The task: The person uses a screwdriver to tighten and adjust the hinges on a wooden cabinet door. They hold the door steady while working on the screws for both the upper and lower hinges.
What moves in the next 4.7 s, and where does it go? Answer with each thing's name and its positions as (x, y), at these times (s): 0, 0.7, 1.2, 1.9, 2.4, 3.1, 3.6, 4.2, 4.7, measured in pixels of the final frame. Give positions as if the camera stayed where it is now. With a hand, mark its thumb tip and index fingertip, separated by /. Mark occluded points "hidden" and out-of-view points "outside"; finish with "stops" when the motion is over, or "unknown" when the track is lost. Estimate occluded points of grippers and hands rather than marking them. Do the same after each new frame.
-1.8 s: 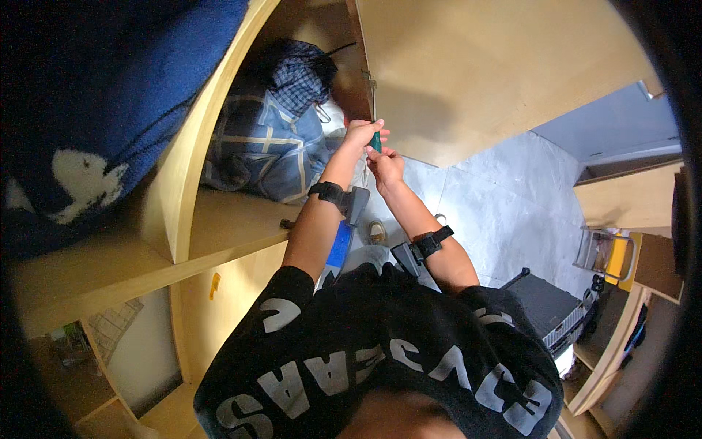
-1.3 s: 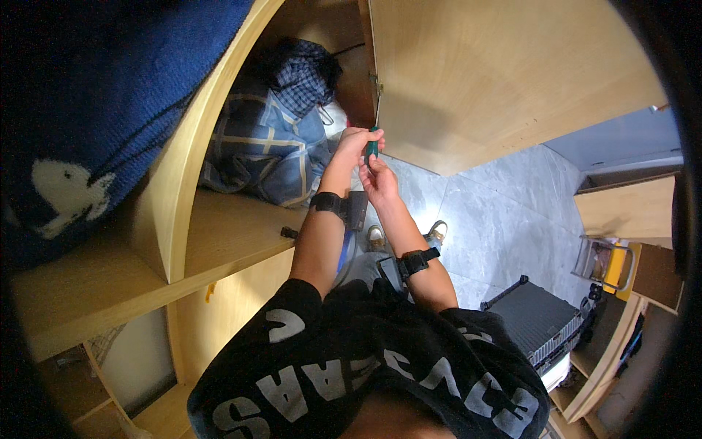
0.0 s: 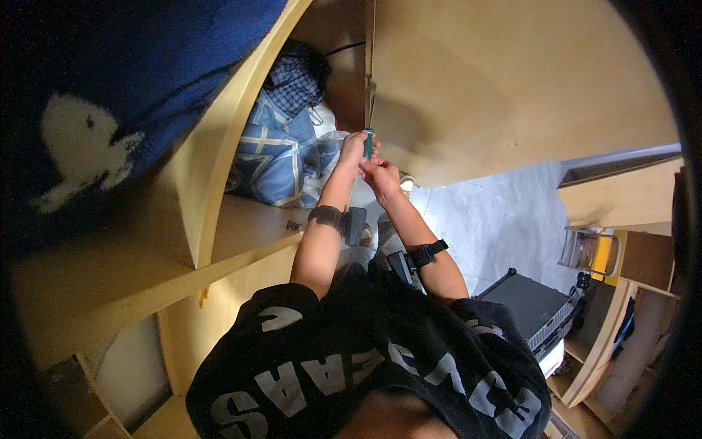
left hand: (365, 130)/(374, 135) (366, 127)/(374, 132) (364, 126)/(372, 131) (364, 126)/(374, 132) (365, 122)/(371, 128) (363, 123)/(372, 134) (370, 118)/(366, 123) (372, 121)/(377, 127) (371, 120)/(377, 126)
right hand: (363, 159)/(366, 160) (363, 155)/(365, 157) (362, 154)/(364, 156) (362, 155)/(364, 156) (360, 150)/(361, 152) (368, 148)/(360, 147) (366, 142)/(364, 145) (359, 151)/(359, 156) (359, 149)/(358, 154)

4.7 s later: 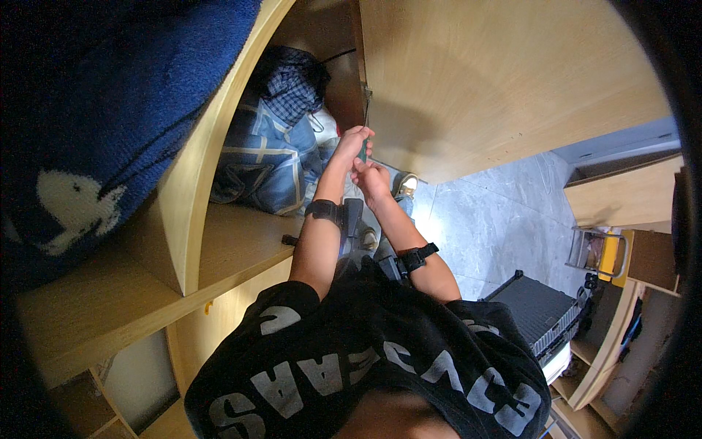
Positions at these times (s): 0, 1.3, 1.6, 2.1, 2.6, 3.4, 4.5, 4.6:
green-handled screwdriver: (365, 132) (362, 134) (359, 133) (351, 136) (357, 135) (359, 136) (352, 133) (352, 135)
wooden cabinet door: (499, 75) (499, 75) (499, 75) (499, 75) (499, 75) (499, 75) (501, 53) (501, 52)
left hand: (368, 128)/(374, 134) (359, 143)/(362, 147) (352, 155)/(357, 153) (336, 152)/(354, 156) (341, 149)/(354, 152) (345, 152)/(353, 151) (353, 129)/(356, 143) (354, 125)/(356, 142)
right hand: (357, 158)/(356, 163) (365, 118)/(368, 122) (364, 115)/(364, 122) (350, 129)/(353, 133) (353, 136)/(355, 139) (359, 139)/(359, 136) (527, 149)/(538, 143) (546, 140)/(557, 136)

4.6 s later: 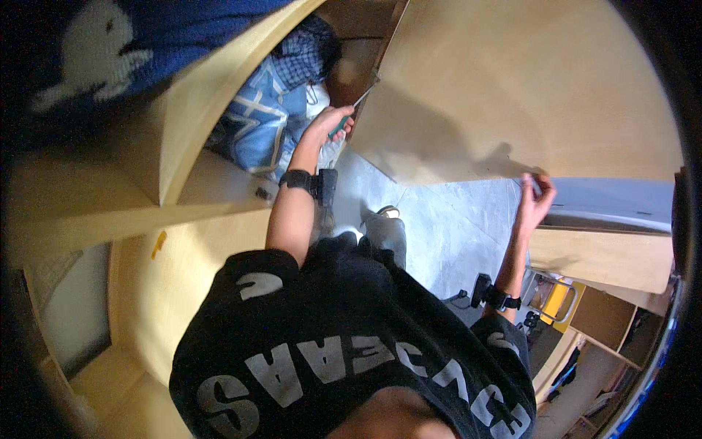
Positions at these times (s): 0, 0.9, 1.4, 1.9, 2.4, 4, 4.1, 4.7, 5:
green-handled screwdriver: (349, 114) (346, 112) (363, 139) (350, 187) (352, 230) (488, 298) (498, 291) (527, 270) (540, 260)
wooden cabinet door: (516, 88) (500, 92) (528, 85) (521, 102) (502, 116) (531, 148) stops
left hand: (354, 105)/(351, 122) (353, 114)/(337, 122) (373, 137)/(355, 146) (356, 193)/(338, 201) (355, 235)/(346, 248) (415, 216)/(411, 219) (435, 215)/(431, 218) (463, 206)/(460, 210) (444, 223)/(439, 226)
right hand: (532, 176)/(543, 177) (567, 153)/(562, 148) (568, 149)/(564, 143) (565, 147)/(563, 140) (507, 171)/(508, 165) (485, 294)/(480, 298) (494, 290)/(490, 293) (533, 282)/(532, 284) (539, 260)/(538, 263)

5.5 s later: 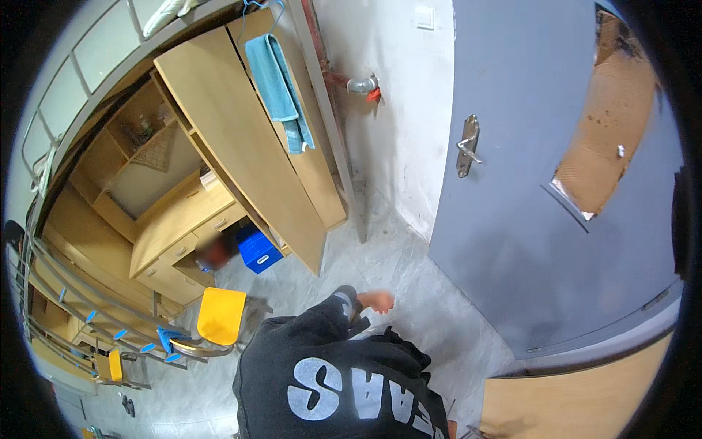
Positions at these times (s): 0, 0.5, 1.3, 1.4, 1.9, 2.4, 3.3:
wooden cabinet door: (241, 143) (241, 143) (225, 135) (220, 137) (226, 134) (224, 128) (239, 157)
left hand: (386, 308)/(386, 310) (308, 253)/(302, 255) (204, 149)/(199, 155) (198, 149)/(194, 154) (190, 142)/(188, 147) (189, 142)/(184, 144) (191, 138)/(190, 140)
right hand: (439, 413)/(436, 423) (455, 404)/(453, 411) (374, 328)/(377, 331) (370, 323)/(373, 327) (372, 338)/(374, 342) stops

